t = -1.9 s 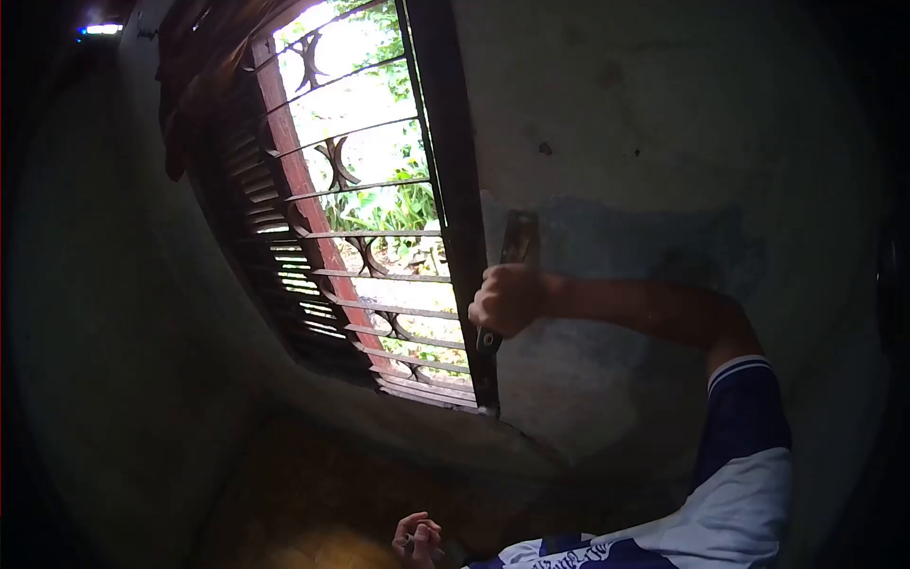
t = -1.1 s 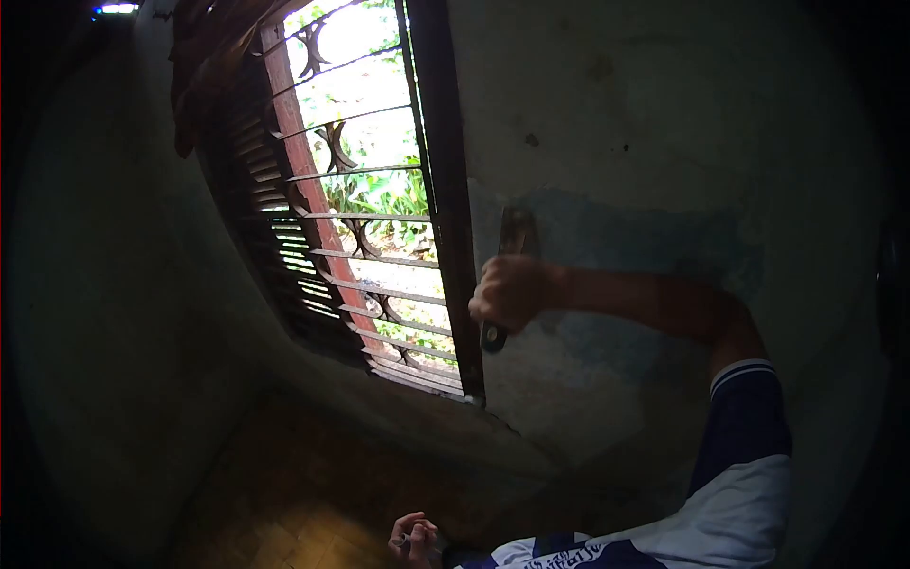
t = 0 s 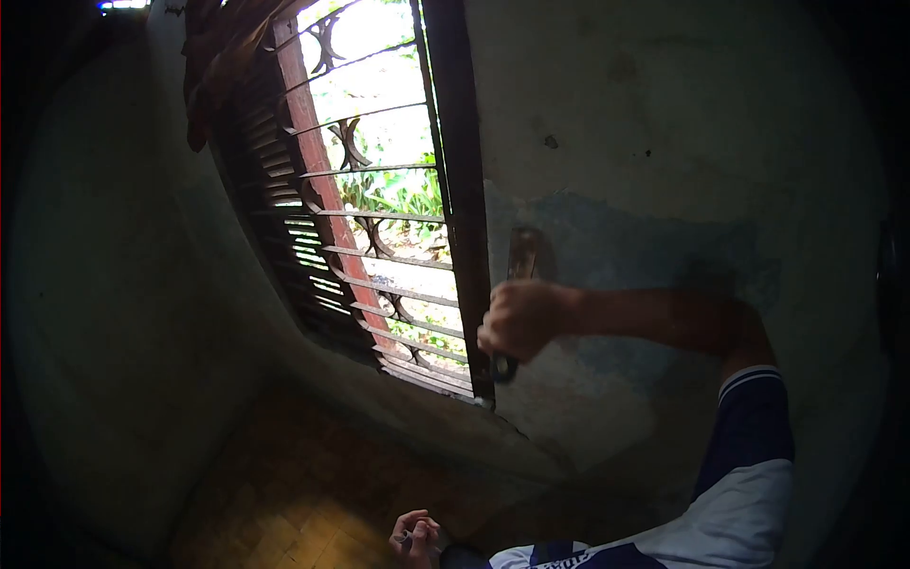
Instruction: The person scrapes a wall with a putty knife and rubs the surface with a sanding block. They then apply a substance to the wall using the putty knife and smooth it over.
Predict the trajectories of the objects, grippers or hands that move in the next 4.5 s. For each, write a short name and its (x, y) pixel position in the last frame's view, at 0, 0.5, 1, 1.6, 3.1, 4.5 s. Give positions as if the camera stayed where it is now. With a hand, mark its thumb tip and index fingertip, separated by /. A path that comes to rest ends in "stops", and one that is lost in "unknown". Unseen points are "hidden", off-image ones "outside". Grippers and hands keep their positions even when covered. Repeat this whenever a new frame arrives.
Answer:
putty knife with black and yellow handle: (516, 300) (512, 286) (485, 264) (497, 435) (552, 272) (575, 280)
small dark sanding block: (411, 538) (407, 517) (364, 466) (365, 418) (419, 338) (418, 333)
left hand: (421, 524)/(424, 514) (420, 504)/(423, 495) (367, 466)/(370, 452) (369, 416)/(373, 410) (421, 343)/(424, 343) (416, 339)/(419, 338)
right hand: (508, 343)/(507, 333) (491, 331)/(504, 322) (458, 299)/(470, 294) (503, 419)/(508, 427) (540, 298)/(545, 283) (563, 304)/(572, 292)

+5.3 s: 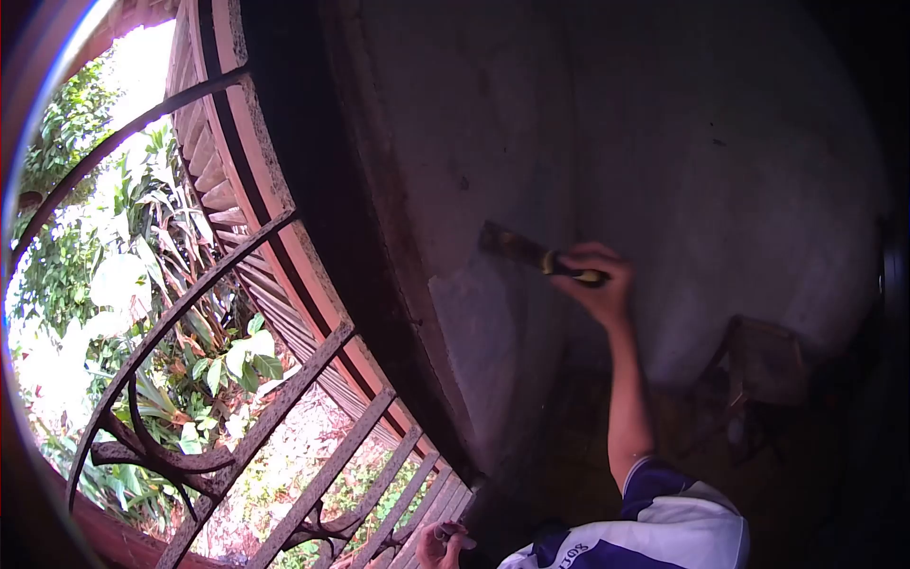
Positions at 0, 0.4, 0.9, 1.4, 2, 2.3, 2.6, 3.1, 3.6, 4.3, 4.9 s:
putty knife with black and yellow handle: (546, 260) (539, 262) (600, 502) (654, 498) (647, 523) (625, 488) (598, 408) (529, 268) (556, 274) (564, 276) (552, 269)
small dark sanding block: (449, 533) (449, 555) outside outside outside (556, 567) (535, 550) (515, 532) (506, 537) (526, 543) (528, 538)
left hand: (456, 533)/(454, 528) (460, 559)/(455, 550) outside outside outside (567, 564)/(560, 555) (544, 549)/(539, 541) (529, 527)/(520, 520) (520, 531)/(512, 525) (539, 536)/(530, 530) (540, 530)/(531, 525)
right hand: (566, 277)/(574, 257) (546, 286)/(555, 266) (589, 506)/(595, 508) (653, 505)/(651, 496) (654, 535)/(651, 524) (630, 498)/(629, 486) (610, 419)/(610, 403) (538, 305)/(543, 274) (572, 306)/(574, 277) (570, 303)/(574, 278) (561, 295)/(566, 268)

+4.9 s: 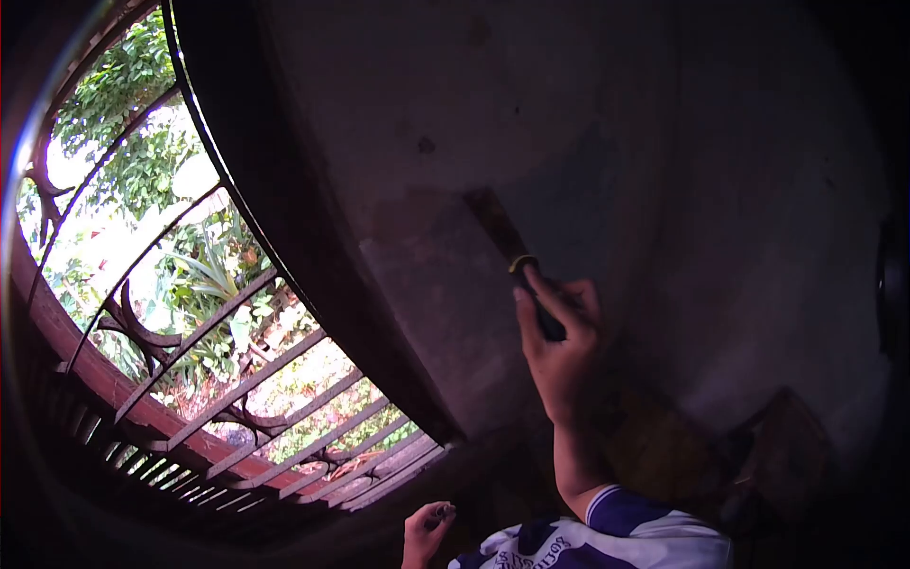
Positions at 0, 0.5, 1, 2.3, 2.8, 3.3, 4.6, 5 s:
putty knife with black and yellow handle: (520, 262) (544, 259) (548, 259) (568, 239) (572, 227) (580, 243) (559, 273) (572, 315)
small dark sanding block: (439, 515) (441, 518) (448, 516) (443, 517) (436, 513) (441, 511) (409, 534) (410, 539)
left hand: (454, 514)/(449, 505) (455, 514)/(450, 505) (463, 516)/(461, 508) (460, 515)/(457, 503) (450, 511)/(448, 499) (454, 510)/(452, 499) (421, 534)/(420, 522) (421, 542)/(421, 530)
right hand: (527, 295)/(534, 267) (548, 283)/(558, 257) (557, 286)/(565, 262) (579, 264)/(588, 244) (581, 255)/(589, 235) (581, 269)/(592, 249) (561, 293)/(576, 278) (572, 343)/(586, 324)

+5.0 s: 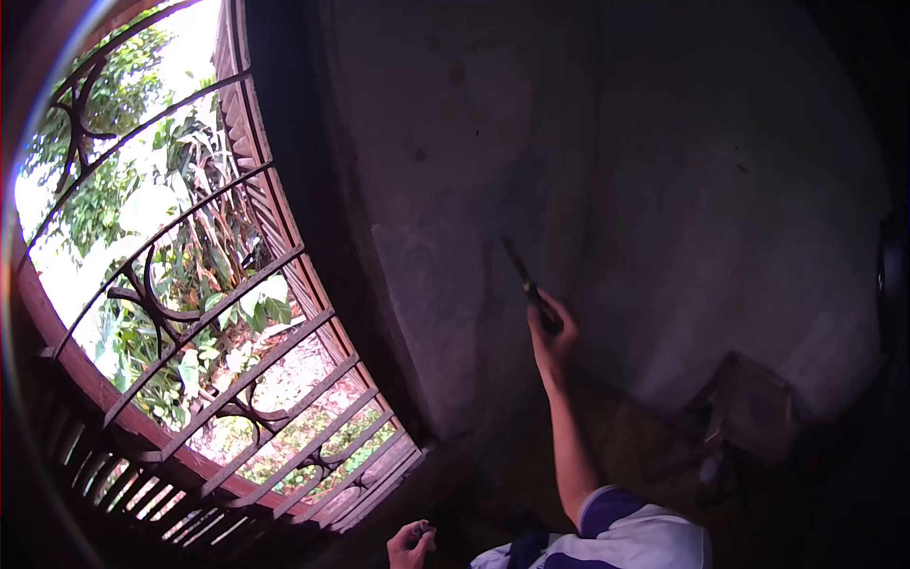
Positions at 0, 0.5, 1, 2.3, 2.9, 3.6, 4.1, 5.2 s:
putty knife with black and yellow handle: (529, 286) (555, 446) (490, 308) (508, 259) (504, 236) (514, 245) (533, 193) hidden
small dark sanding block: (418, 532) (406, 514) (456, 467) (475, 462) (475, 468) (476, 475) (463, 485) (407, 520)
left hand: (430, 533)/(426, 521) (411, 514)/(413, 505) (459, 464)/(458, 456) (478, 457)/(471, 452) (478, 463)/(472, 459) (482, 465)/(470, 461) (471, 479)/(453, 475) (406, 515)/(403, 509)
right hand: (533, 308)/(541, 292) (539, 448)/(547, 447) (520, 386)/(504, 344) (556, 310)/(532, 283) (548, 295)/(526, 262) (559, 301)/(536, 270) (544, 258)/(541, 218) (484, 421)/(491, 417)

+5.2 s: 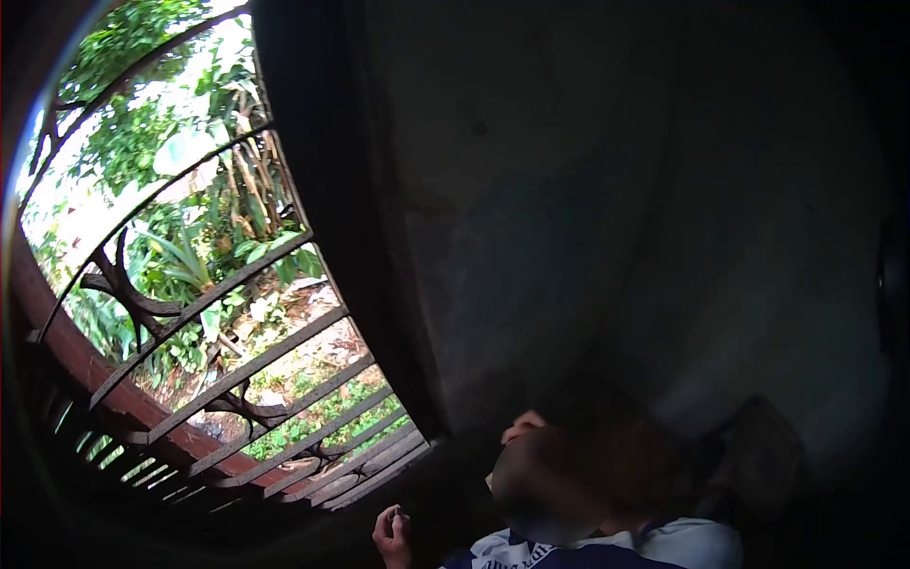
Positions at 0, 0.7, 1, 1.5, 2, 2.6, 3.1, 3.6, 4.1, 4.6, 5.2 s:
putty knife with black and yellow handle: hidden (587, 515) (595, 467) (577, 337) (562, 345) (602, 322) (623, 361) (595, 316) (594, 306) (608, 302) (599, 306)
small dark sanding block: (400, 522) (484, 523) (496, 520) (531, 490) (554, 513) (614, 526) (644, 519) (654, 449) (670, 432) (666, 434) (657, 447)
left hand: (400, 517)/(398, 510) (498, 531)/(486, 522) (505, 527)/(501, 516) (542, 486)/(533, 480) (563, 505)/(553, 504) (614, 515)/(606, 520) (640, 505)/(635, 514) (648, 442)/(646, 451) (661, 427)/(661, 435) (658, 427)/(656, 435) (650, 438)/(648, 448)
right hand: (504, 451)/(512, 445) (578, 516)/(585, 512) (593, 479)/(594, 478) (575, 359)/(589, 359) (552, 355)/(562, 355) (621, 361)/(604, 336) (635, 394)/(628, 378) (605, 343)/(601, 340) (613, 337)/(606, 329) (622, 326)/(616, 321) (603, 329)/(606, 316)

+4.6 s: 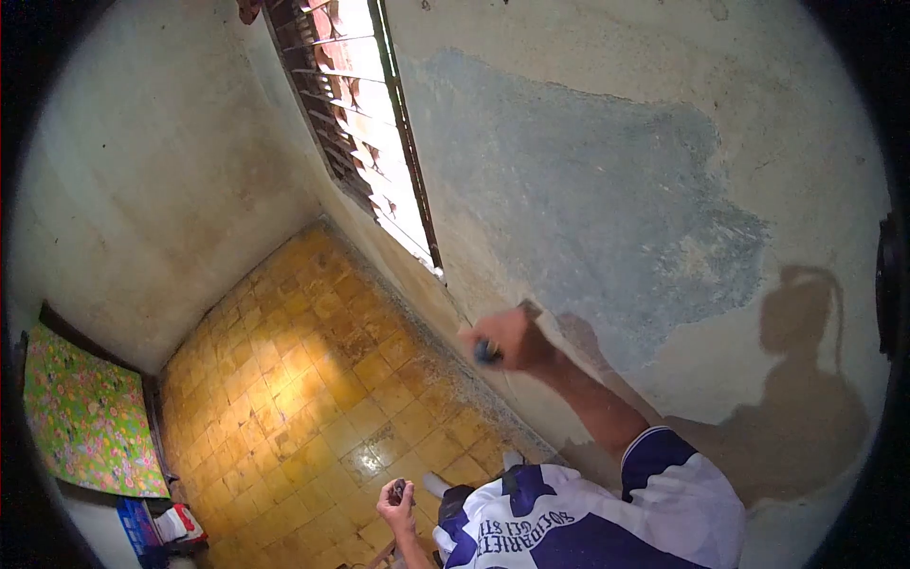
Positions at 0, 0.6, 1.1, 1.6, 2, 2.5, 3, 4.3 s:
putty knife with black and yellow handle: (508, 331) (522, 341) (513, 340) (514, 326) (488, 341) (436, 341) (476, 420) (569, 390)
small dark sanding block: (397, 492) (381, 472) (392, 474) (407, 481) (409, 486) (367, 466) (338, 442) (425, 442)
left hand: (410, 485)/(401, 481) (395, 467)/(386, 463) (406, 471)/(398, 467) (418, 474)/(411, 470) (417, 480)/(413, 475) (377, 463)/(372, 458) (350, 440)/(347, 434) (437, 443)/(433, 436)
right hand: (465, 348)/(473, 339) (483, 342)/(504, 350) (472, 362)/(471, 354) (474, 350)/(478, 343) (452, 355)/(451, 352) (418, 351)/(436, 347) (457, 423)/(476, 418) (530, 422)/(543, 406)

